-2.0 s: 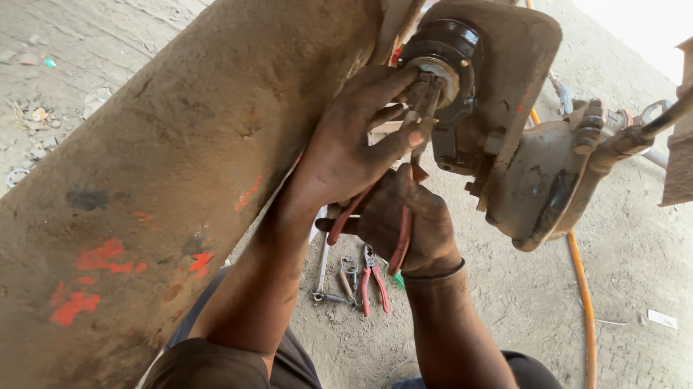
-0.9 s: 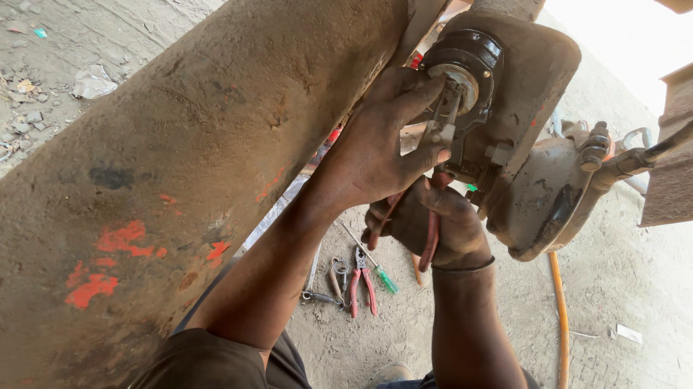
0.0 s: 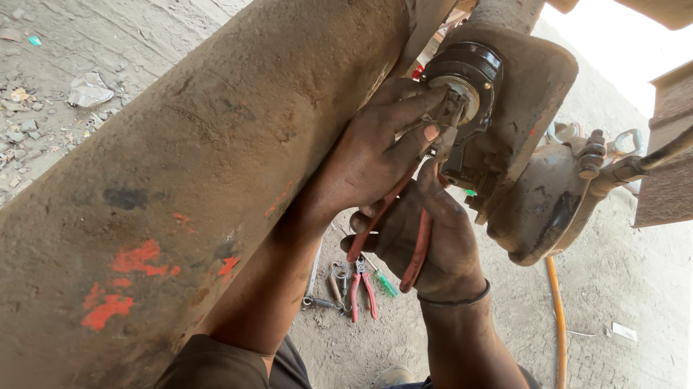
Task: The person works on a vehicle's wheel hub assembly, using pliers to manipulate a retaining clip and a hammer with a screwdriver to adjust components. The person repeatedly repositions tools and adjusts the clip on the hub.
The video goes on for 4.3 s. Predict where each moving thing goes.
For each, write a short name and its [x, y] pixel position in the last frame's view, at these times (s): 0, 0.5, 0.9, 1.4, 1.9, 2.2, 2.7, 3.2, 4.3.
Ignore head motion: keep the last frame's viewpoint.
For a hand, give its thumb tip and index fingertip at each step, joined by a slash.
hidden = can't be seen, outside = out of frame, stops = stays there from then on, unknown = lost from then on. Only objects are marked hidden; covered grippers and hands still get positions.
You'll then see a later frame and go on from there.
red-handled long-nose circlip pliers: [422, 175] [416, 172] [416, 178] [410, 177] [412, 178] [415, 176] [414, 173] [416, 164] [397, 153]
left hand: [433, 131]/[442, 91] [439, 137]/[444, 85] [435, 133]/[426, 92] [411, 112]/[407, 98] [416, 114]/[423, 101] [422, 111]/[428, 105] [412, 108]/[419, 98] [396, 275]/[345, 184] [370, 197]/[353, 196]
right hand: [435, 169]/[390, 173] [402, 183]/[375, 174] [408, 184]/[377, 184] [405, 185]/[391, 195] [406, 186]/[388, 205] [410, 182]/[390, 203] [417, 174]/[392, 203] [413, 162]/[384, 185] [387, 153]/[375, 164]

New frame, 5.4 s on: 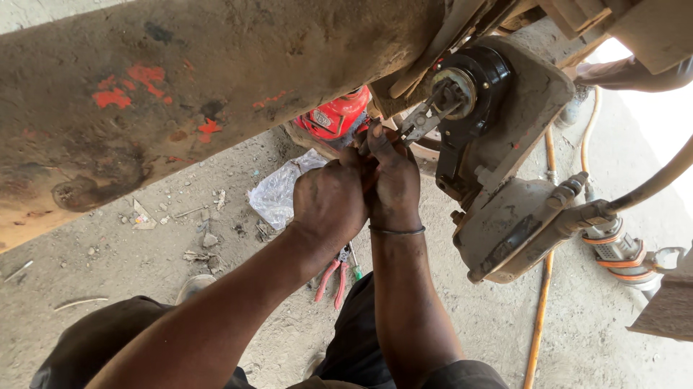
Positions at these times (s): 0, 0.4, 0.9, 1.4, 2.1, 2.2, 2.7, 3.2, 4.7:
left hand: [369, 171]/[352, 169] [370, 167]/[355, 163] [371, 164]/[357, 155] [372, 161]/[352, 155] [330, 183]/[321, 171] [330, 178]/[324, 171] [338, 166]/[331, 160] [345, 178]/[341, 175] [340, 176]/[335, 178]
right hand: [379, 128]/[369, 144] [381, 124]/[370, 138] [380, 121]/[370, 138] [384, 117]/[369, 135] [386, 115]/[371, 121] [386, 113]/[370, 126] [346, 157]/[326, 132] [356, 153]/[330, 149] [357, 132]/[349, 132]

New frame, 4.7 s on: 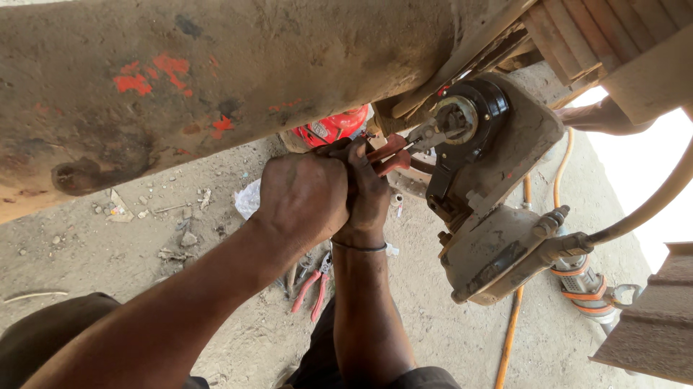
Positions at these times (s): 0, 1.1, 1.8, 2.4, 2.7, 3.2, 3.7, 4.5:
red-handled long-nose circlip pliers: [396, 152] [395, 147] [390, 149] hidden hidden hidden [241, 269] hidden
green-handled screwdriver: [333, 263] [333, 263] [333, 263] [333, 263] [333, 263] [332, 256] [311, 206] [411, 289]
wooden-handled sledge hammer: [391, 251] [391, 251] [391, 251] [391, 251] [391, 251] [391, 251] [391, 251] [381, 264]
left hand: [339, 188]/[333, 189] [343, 174]/[334, 173] [332, 190]/[316, 154] [307, 170]/[305, 161] [293, 216]/[286, 208] [301, 225]/[295, 224] [317, 209]/[315, 164] [382, 277]/[395, 277]
right hand: [359, 147]/[351, 147] [365, 136]/[364, 122] [362, 142]/[326, 121] [249, 248]/[246, 252] [234, 271]/[240, 271] [321, 272]/[337, 272] [312, 200]/[304, 198] [370, 264]/[379, 267]

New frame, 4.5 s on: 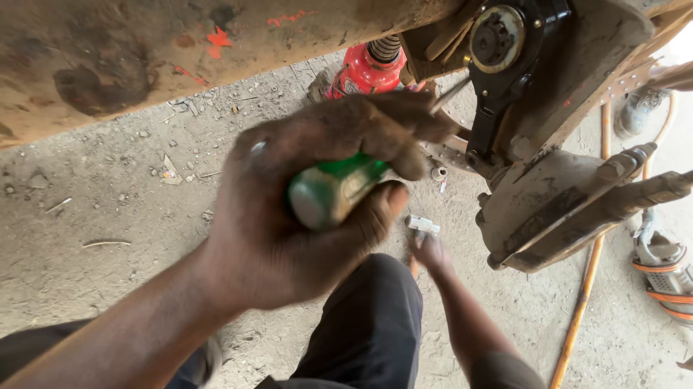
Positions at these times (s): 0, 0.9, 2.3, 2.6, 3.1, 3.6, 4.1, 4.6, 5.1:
green-handled screwdriver: [374, 157] [312, 127] [238, 139] [256, 132] [244, 169] [247, 185] [290, 177] [318, 165] [259, 158]
wooden-handled sledge hammer: [419, 240] [422, 280] [312, 355] [315, 327] [328, 387] outside [314, 381] [270, 340] [319, 350]
left hand: [376, 196]/[386, 189] [329, 245]/[340, 234] [334, 224]/[336, 201] [349, 236]/[351, 209] [344, 254]/[344, 228] [342, 265]/[361, 248] [383, 259]/[365, 224] [402, 244]/[373, 230] [359, 209]/[361, 173]
right hand: [408, 241]/[418, 244] [421, 309]/[426, 307] [302, 336]/[326, 311] [325, 345]/[312, 308] [276, 324]/[273, 331] [291, 330]/[286, 349] [276, 313]/[285, 330] [268, 310]/[296, 304] [316, 344]/[325, 318]

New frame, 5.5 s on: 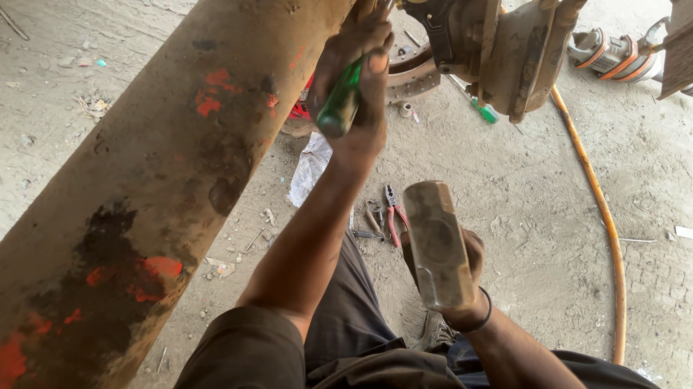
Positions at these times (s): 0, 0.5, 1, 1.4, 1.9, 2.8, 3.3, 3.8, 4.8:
green-handled screwdriver: [358, 63] [368, 54] [357, 59] [364, 79] [412, 110] [431, 108] [438, 112] [443, 110] [511, 85]
wooden-handled sledge hammer: [437, 249] [388, 262] [386, 205] [412, 217] [437, 240] [531, 263] [438, 283] [485, 271] [633, 224]
left hand: [376, 60]/[375, 37] [387, 55]/[392, 39] [373, 56]/[376, 49] [382, 80]/[384, 71] [447, 135]/[439, 116] [467, 131]/[447, 135] [480, 126]/[455, 136] [488, 136]/[465, 144] [523, 108]/[560, 81]
right hand: [450, 239]/[428, 229] [377, 259]/[399, 226] [381, 228]/[406, 208] [390, 231]/[405, 197] [413, 238]/[425, 219] [478, 215]/[482, 222] [423, 271]/[444, 247] [458, 244]/[464, 233] [559, 205]/[590, 204]

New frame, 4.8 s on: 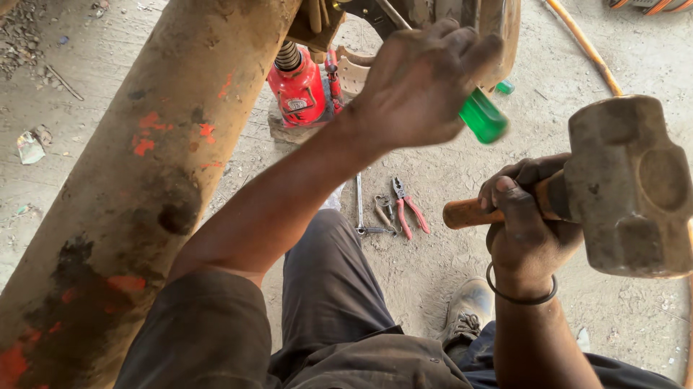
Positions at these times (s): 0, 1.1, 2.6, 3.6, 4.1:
green-handled screwdriver: [439, 65] [451, 48] [452, 39] [264, 28] hidden
wooden-handled sledge hammer: [585, 194] [629, 257] [598, 159] [406, 190] [405, 199]
left hand: [461, 85]/[483, 52] [502, 72]/[493, 55] [506, 55]/[492, 40] [276, 7]/[285, 25] unknown
right hand: [506, 183]/[536, 178] [635, 248]/[622, 238] [538, 166]/[540, 161] [396, 195]/[397, 201] [393, 205]/[395, 208]

